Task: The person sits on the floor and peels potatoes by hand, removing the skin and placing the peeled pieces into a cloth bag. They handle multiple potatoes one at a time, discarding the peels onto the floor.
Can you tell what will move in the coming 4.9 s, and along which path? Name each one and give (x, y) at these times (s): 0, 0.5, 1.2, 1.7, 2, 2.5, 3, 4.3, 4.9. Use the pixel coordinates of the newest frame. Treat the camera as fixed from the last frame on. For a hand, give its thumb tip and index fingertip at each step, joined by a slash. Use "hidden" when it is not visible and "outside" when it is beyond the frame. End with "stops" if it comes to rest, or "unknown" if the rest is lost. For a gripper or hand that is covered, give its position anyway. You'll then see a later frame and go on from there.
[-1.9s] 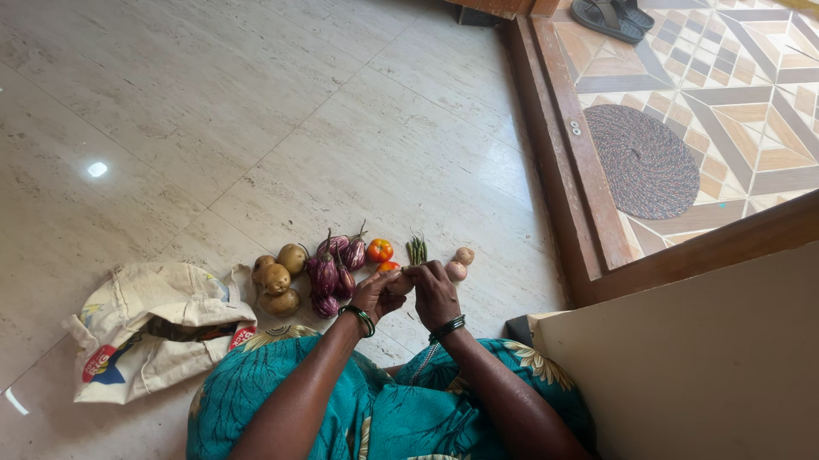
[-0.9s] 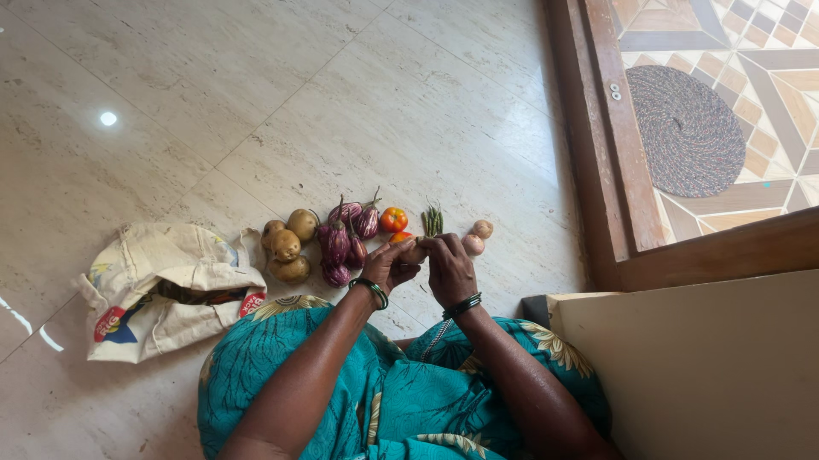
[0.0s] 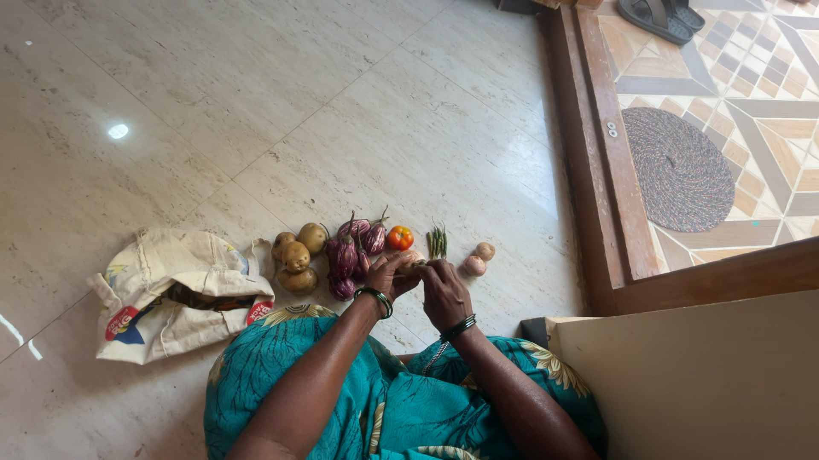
small brown potato: (407, 264) (411, 268) (409, 265) (415, 258) (413, 252) (416, 249) (417, 251) stops
small dark green scrubbing piece: (418, 266) (418, 272) (423, 267) (427, 257) (420, 257) (424, 254) hidden hidden (428, 252)
left hand: (406, 253)/(407, 252) (408, 263)/(405, 260) (406, 256)/(406, 254) (410, 251)/(411, 251) (409, 249)/(410, 245) (413, 248)/(413, 243) (415, 248)/(419, 241) (426, 264)/(420, 242) (430, 263)/(416, 240)
right hand: (429, 278)/(419, 269) (427, 281)/(417, 272) (429, 276)/(422, 270) (434, 268)/(426, 259) (429, 270)/(421, 262) (433, 266)/(424, 258) (435, 261)/(429, 251) (440, 260)/(433, 248) (439, 268)/(428, 255)

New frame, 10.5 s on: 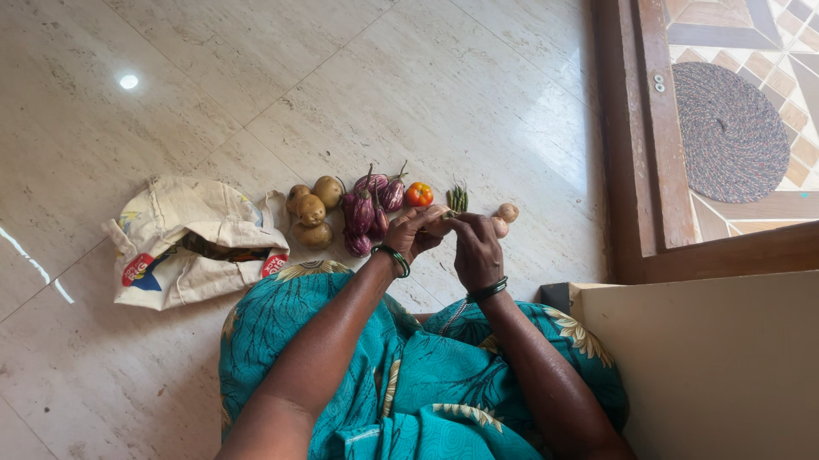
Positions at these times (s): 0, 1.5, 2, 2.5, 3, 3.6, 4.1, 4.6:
small dark green scrubbing piece: (448, 215) (451, 213) (438, 220) (432, 224) (442, 217) (438, 214) (450, 207) (437, 208)
right hand: (460, 230)/(448, 220) (462, 227)/(452, 217) (450, 240)/(435, 227) (448, 245)/(430, 231) (450, 236)/(439, 224) (451, 236)/(435, 224) (460, 228)/(450, 210) (449, 235)/(435, 215)

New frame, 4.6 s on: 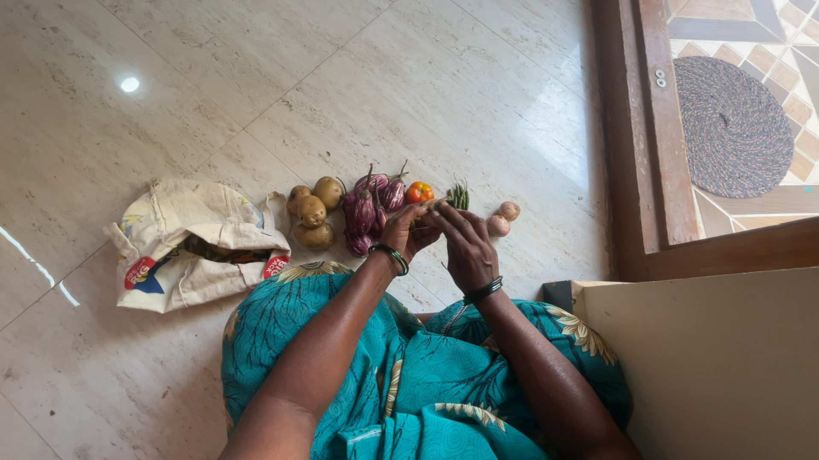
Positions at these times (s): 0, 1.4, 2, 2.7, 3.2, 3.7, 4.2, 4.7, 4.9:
small brown potato: (429, 218) (442, 228) (439, 234) (441, 232) (432, 224) (428, 223) (425, 221) (432, 226) (421, 221)
small dark green scrubbing piece: (436, 206) (456, 227) (448, 227) (456, 231) (444, 220) (442, 219) (438, 216) (447, 215) (433, 215)
left hand: (421, 207)/(431, 206) (437, 223)/(437, 220) (438, 225)/(435, 221) (438, 233)/(434, 220) (431, 222)/(428, 213) (427, 219)/(429, 209) (424, 215)/(418, 208) (430, 221)/(424, 214) (421, 212)/(415, 204)
right hand: (449, 234)/(434, 213) (465, 220)/(454, 210) (456, 219)/(450, 217) (464, 217)/(456, 226) (447, 223)/(450, 214) (440, 228)/(447, 214) (443, 229)/(444, 215) (451, 223)/(448, 211) (440, 232)/(439, 215)

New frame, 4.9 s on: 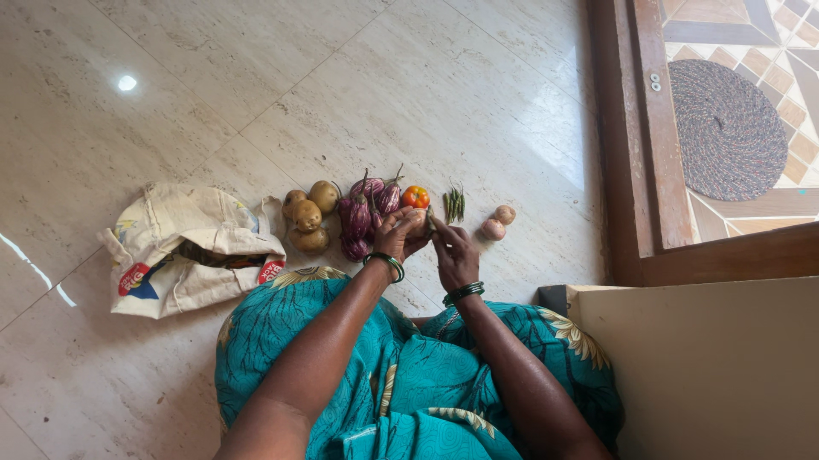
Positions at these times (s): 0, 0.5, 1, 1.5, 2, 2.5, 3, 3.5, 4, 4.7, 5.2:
small brown potato: (417, 225) (422, 229) (428, 236) (428, 231) (439, 242) (431, 245) (431, 247) (430, 248) (430, 236) stops
small dark green scrubbing piece: (429, 220) (432, 223) (437, 227) (441, 229) hidden hidden hidden (440, 236) (441, 224) (439, 226) (435, 231)
left hand: (416, 216)/(411, 209) (422, 224)/(420, 217) (424, 223)/(422, 224) (436, 240)/(428, 218) (445, 251)/(435, 228) (439, 254)/(433, 236) (438, 248)/(427, 236) (440, 258)/(428, 235) (440, 235)/(432, 228) (434, 234)/(437, 240) (427, 230)/(429, 235)
right hand: (435, 237)/(434, 219) (439, 233)/(439, 217) (443, 231)/(441, 220) (445, 234)/(444, 226) (459, 232)/(442, 240) (443, 234)/(445, 238) (436, 240)/(443, 239) (446, 235)/(441, 244) (452, 230)/(449, 229) (446, 242)/(447, 226) (442, 245)/(444, 230)

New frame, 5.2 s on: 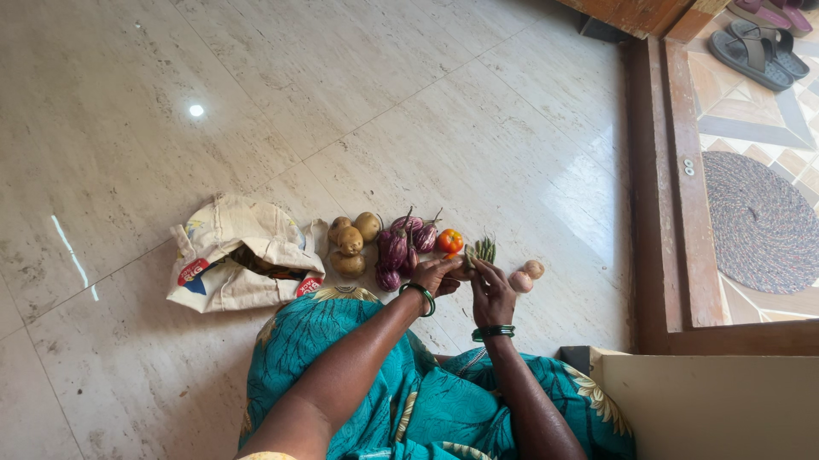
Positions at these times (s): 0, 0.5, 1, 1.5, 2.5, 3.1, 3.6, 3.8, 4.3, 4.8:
right hand: (472, 273)/(475, 259) (463, 275)/(466, 261) (462, 278)/(465, 266) (467, 278)/(470, 271) (469, 279)/(472, 275) (463, 282)/(469, 278) (468, 276)/(474, 274) (458, 281)/(462, 277) (460, 280)/(464, 276) (472, 276)/(476, 269)

